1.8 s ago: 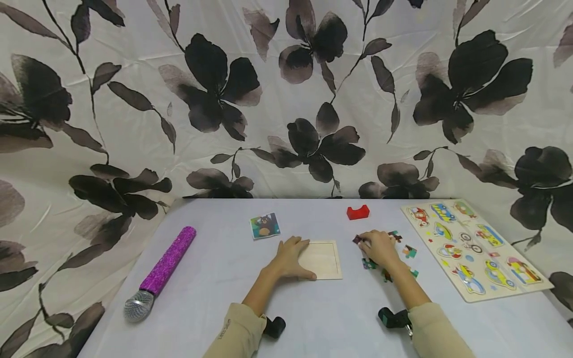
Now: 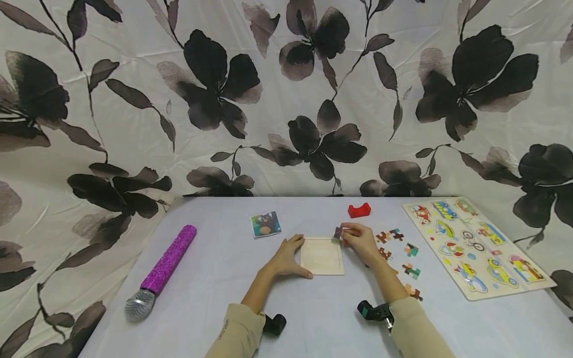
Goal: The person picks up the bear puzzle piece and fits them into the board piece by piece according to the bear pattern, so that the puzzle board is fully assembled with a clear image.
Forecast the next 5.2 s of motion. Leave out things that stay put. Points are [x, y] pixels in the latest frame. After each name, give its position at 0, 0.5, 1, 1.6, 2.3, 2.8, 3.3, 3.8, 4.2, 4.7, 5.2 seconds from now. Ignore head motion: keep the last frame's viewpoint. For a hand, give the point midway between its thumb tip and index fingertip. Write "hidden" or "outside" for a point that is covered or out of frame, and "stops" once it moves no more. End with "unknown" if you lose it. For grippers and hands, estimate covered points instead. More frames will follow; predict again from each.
dark purple corner puzzle piece: [338, 233] [336, 235] [330, 240] stops
dark brown and teal puzzle piece: [397, 234] [397, 234] [397, 234] [397, 234] [397, 234] [397, 234] [397, 234] [397, 234] [397, 234] [397, 232] [391, 222]
right hand: [333, 229] [327, 227] [323, 234] [321, 241] [320, 244] [321, 244] [324, 245] [351, 234] [387, 234] [389, 232] [385, 218]

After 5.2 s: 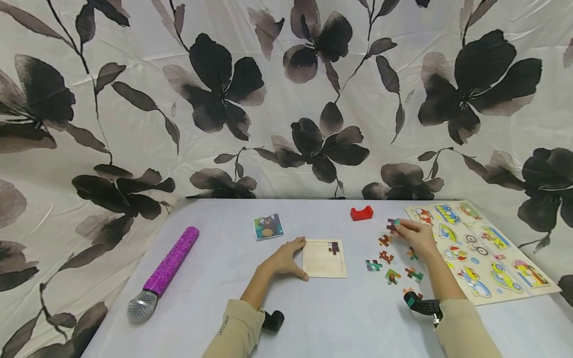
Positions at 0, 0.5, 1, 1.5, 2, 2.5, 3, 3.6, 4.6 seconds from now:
dark brown and teal puzzle piece: [394, 225] [371, 234] [349, 252] [335, 255] stops
right hand: [388, 221] [363, 230] [340, 243] [326, 252] [324, 253] [323, 253] [323, 254] [326, 257] [331, 259]

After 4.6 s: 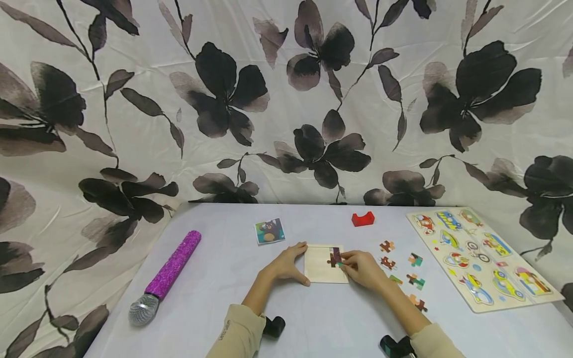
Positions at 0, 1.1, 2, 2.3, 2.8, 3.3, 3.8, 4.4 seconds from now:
orange-brown puzzle piece: [388, 246] [386, 246] [382, 234] [378, 230] [372, 232] [343, 242] [327, 257] [326, 258]
right hand: [333, 264] [378, 248] [380, 231] [375, 228] [363, 227] [333, 239] [315, 252] [314, 257]

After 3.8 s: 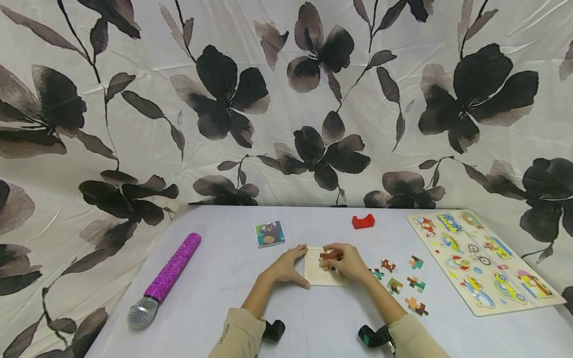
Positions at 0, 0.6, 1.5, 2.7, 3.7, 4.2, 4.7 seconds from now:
right hand: [314, 254] [314, 259] [318, 264] stops

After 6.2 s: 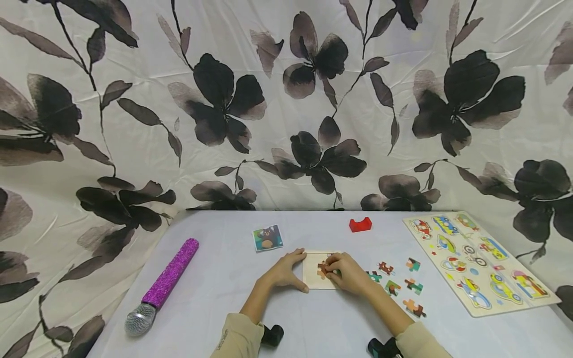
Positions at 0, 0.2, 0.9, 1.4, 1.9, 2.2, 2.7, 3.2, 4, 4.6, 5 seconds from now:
left hand: [300, 268] [301, 267] [313, 267] [314, 268] [316, 268] [318, 266] [320, 265] [323, 269] stops
right hand: [317, 271] [318, 270] [324, 266] stops

